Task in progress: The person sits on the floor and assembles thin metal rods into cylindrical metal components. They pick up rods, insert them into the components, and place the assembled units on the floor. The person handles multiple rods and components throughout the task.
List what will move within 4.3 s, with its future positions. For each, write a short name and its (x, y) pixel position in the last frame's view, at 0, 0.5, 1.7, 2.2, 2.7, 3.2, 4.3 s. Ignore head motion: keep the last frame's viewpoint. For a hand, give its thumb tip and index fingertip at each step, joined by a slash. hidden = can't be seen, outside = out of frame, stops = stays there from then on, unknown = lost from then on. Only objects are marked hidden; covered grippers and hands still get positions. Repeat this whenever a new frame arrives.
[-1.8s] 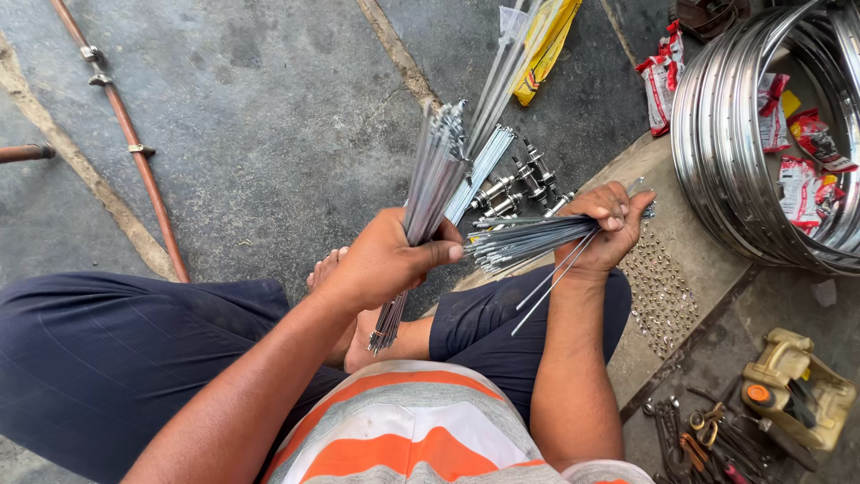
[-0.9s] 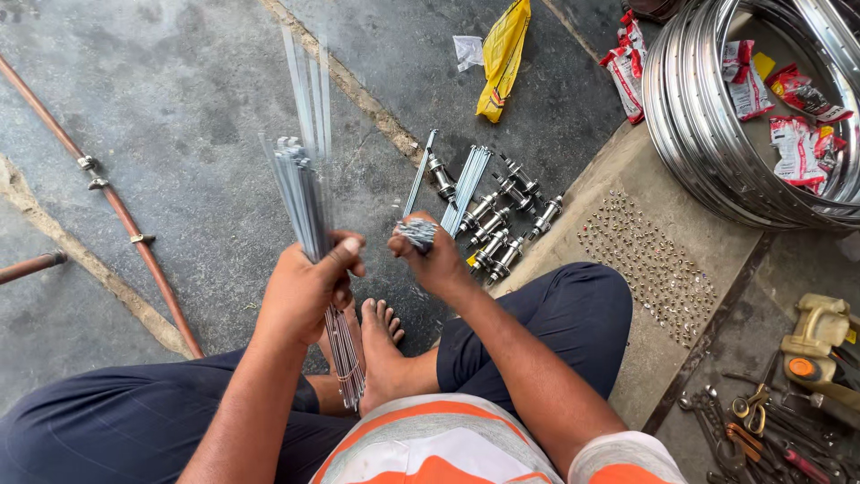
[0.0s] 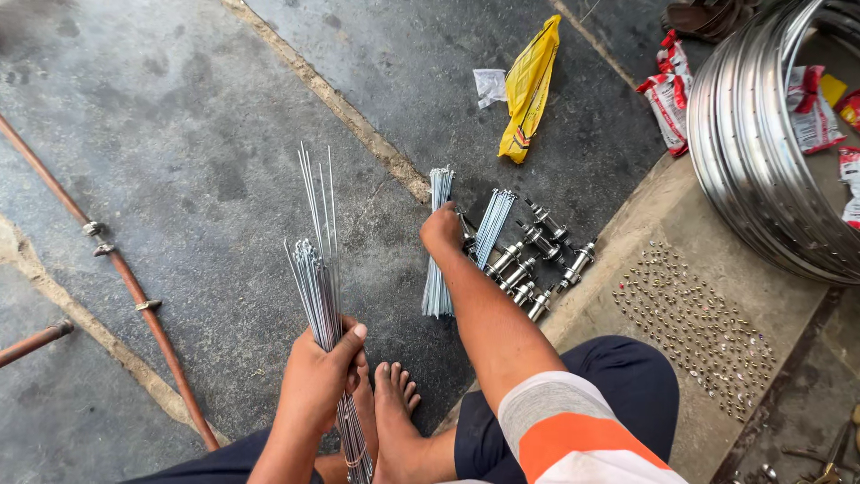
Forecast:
banded bundle of metal spokes: (333, 360) (335, 325) (444, 472) outside outside outside (397, 345)
loose bundle of metal spokes: (438, 242) (436, 224) (443, 274) stops
left hand: (362, 329)/(363, 336) (367, 312)/(366, 318) (491, 441)/(479, 430) outside (395, 464)/(400, 447) (399, 470)/(399, 449) (401, 329)/(396, 314)
right hand: (433, 215)/(450, 205) (438, 218)/(454, 197) (490, 284)/(492, 272) (476, 286)/(463, 265) (418, 362)/(402, 333) (417, 354)/(394, 325) (367, 366)/(373, 352)

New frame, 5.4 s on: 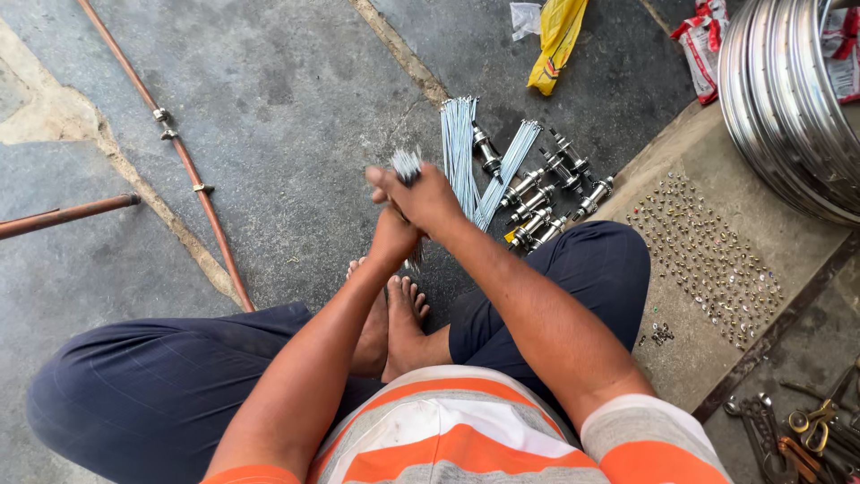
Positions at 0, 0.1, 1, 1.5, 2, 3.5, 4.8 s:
banded bundle of metal spokes: (410, 208) (402, 208) (385, 211) (384, 217) (390, 223) (398, 229) (378, 241)
few metal spokes: hidden hidden hidden (406, 187) (406, 188) (408, 191) (494, 99)
left hand: (424, 223)/(424, 220) (420, 213)/(422, 219) (387, 194)/(384, 179) (390, 201)/(387, 182) (403, 213)/(392, 192) (414, 220)/(403, 203) (388, 226)/(385, 216)
right hand: (370, 183)/(387, 193) (365, 178)/(388, 162) (413, 256)/(401, 258) (420, 268)/(406, 257) (423, 270)/(420, 267) (432, 240)/(428, 240) (508, 123)/(506, 115)

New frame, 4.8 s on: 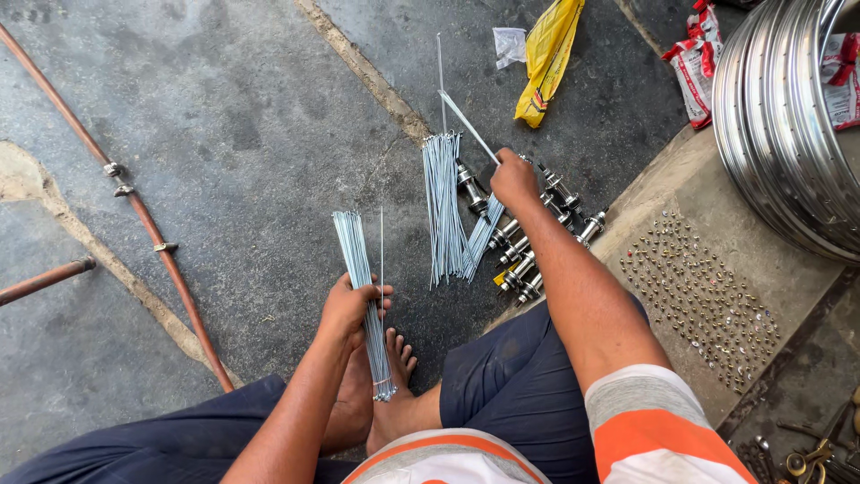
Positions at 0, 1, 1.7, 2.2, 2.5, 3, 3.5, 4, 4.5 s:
banded bundle of metal spokes: (365, 304) (354, 311) (361, 295) (382, 291) (387, 342) (387, 392) stops
single metal spoke: (441, 83) (441, 83) (467, 87) (405, 266) (414, 358) hidden hidden hidden hidden
left hand: (376, 288)/(372, 275) (364, 293)/(360, 282) (369, 279)/(364, 268) (388, 273)/(395, 264) (400, 328)/(408, 311) (401, 384)/(408, 363) (409, 374)/(418, 364) (403, 370)/(417, 355) (415, 393)/(420, 363)
right hand: (499, 170)/(497, 161) (458, 137)/(451, 135) (467, 107)/(476, 109) (409, 216)/(406, 209) (435, 252)/(432, 221) (465, 277)/(452, 266) (454, 307)/(449, 270) (458, 304)/(452, 277) (481, 261)/(480, 239)

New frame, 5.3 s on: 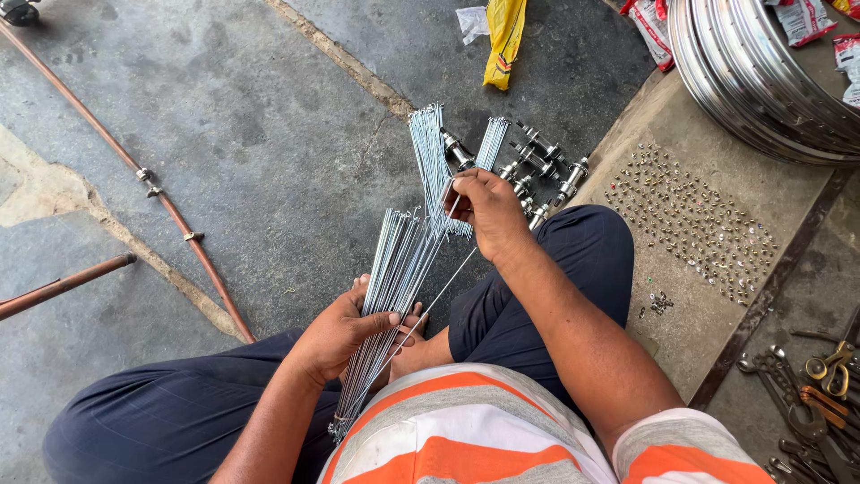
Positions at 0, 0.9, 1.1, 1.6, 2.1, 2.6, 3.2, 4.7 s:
small bunch of metal spokes: hidden hidden hidden hidden (420, 178) (407, 226) (483, 77) (437, 209)
left hand: (393, 315)/(396, 291) (392, 320)/(396, 296) (386, 318)/(391, 298) (383, 318)/(392, 300) (379, 317)/(389, 301) (388, 317)/(390, 291) (373, 305)/(382, 288) (379, 315)/(387, 293)
right hand: (456, 188)/(450, 189) (521, 21)/(516, 37) (411, 202)/(413, 184) (397, 224)/(390, 210) (414, 138)/(409, 141) (394, 177)/(400, 186) outside (411, 229)/(412, 223)

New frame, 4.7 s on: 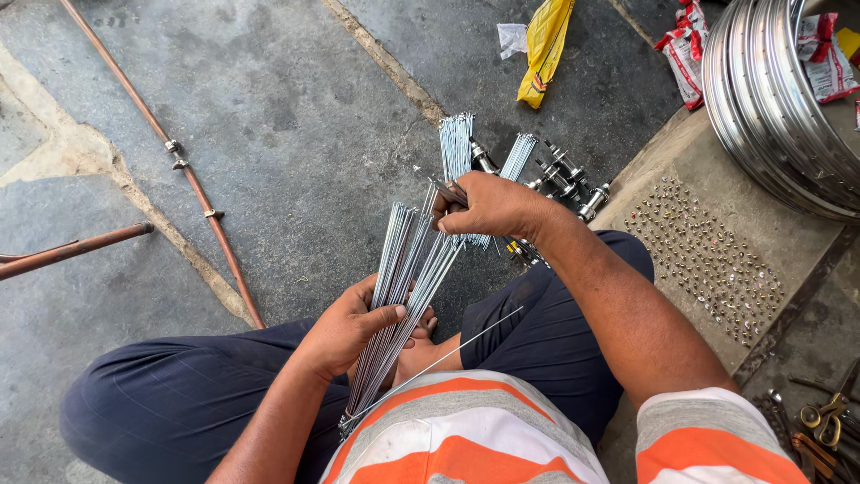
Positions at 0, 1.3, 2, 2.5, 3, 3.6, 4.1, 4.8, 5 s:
small bunch of metal spokes: (470, 212) (462, 205) (470, 185) (461, 162) (477, 127) (468, 198) (478, 207) (531, 85) (565, 73)
left hand: (402, 309)/(411, 289) (405, 308)/(412, 282) (407, 305)/(413, 283) (410, 306)/(415, 285) (388, 287)/(412, 288) (390, 288)/(408, 280) (390, 289)/(410, 283) (408, 314)/(407, 288) (408, 313)/(406, 294)
right hand: (443, 229)/(442, 223) (421, 206)/(425, 205) (436, 163)/(442, 179) (449, 133)/(451, 140) (446, 137)/(460, 136) (426, 202)/(433, 201) (430, 184)/(443, 186) outside/(551, 15) outside/(568, 8)

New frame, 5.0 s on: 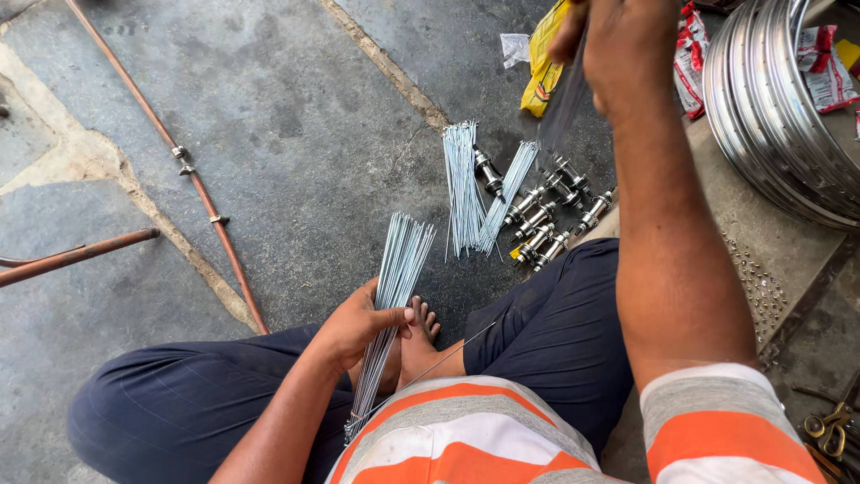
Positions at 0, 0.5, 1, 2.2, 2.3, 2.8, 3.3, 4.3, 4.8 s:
banded bundle of metal spokes: (384, 325) (407, 358) (416, 342) (496, 309) (505, 303) (496, 258) (451, 271) (438, 277) (452, 295)
small bunch of metal spokes: (571, 74) (475, 168) (683, 75) hidden hidden hidden hidden hidden hidden
left hand: (412, 313)/(410, 294) (433, 353)/(427, 323) (426, 350)/(421, 311) (520, 305)/(521, 300) (510, 288)/(519, 292) (487, 282)/(482, 265) (445, 270)/(449, 250) (445, 241)/(450, 242) (443, 262)/(470, 253)
right hand: outside/(575, 8) (439, 161)/(438, 183) (635, 76)/(622, 133) (551, 270)/(534, 239) (531, 254)/(517, 228) (503, 253)/(484, 230) (429, 276)/(433, 268) (433, 343)/(429, 335) (471, 214)/(474, 195)

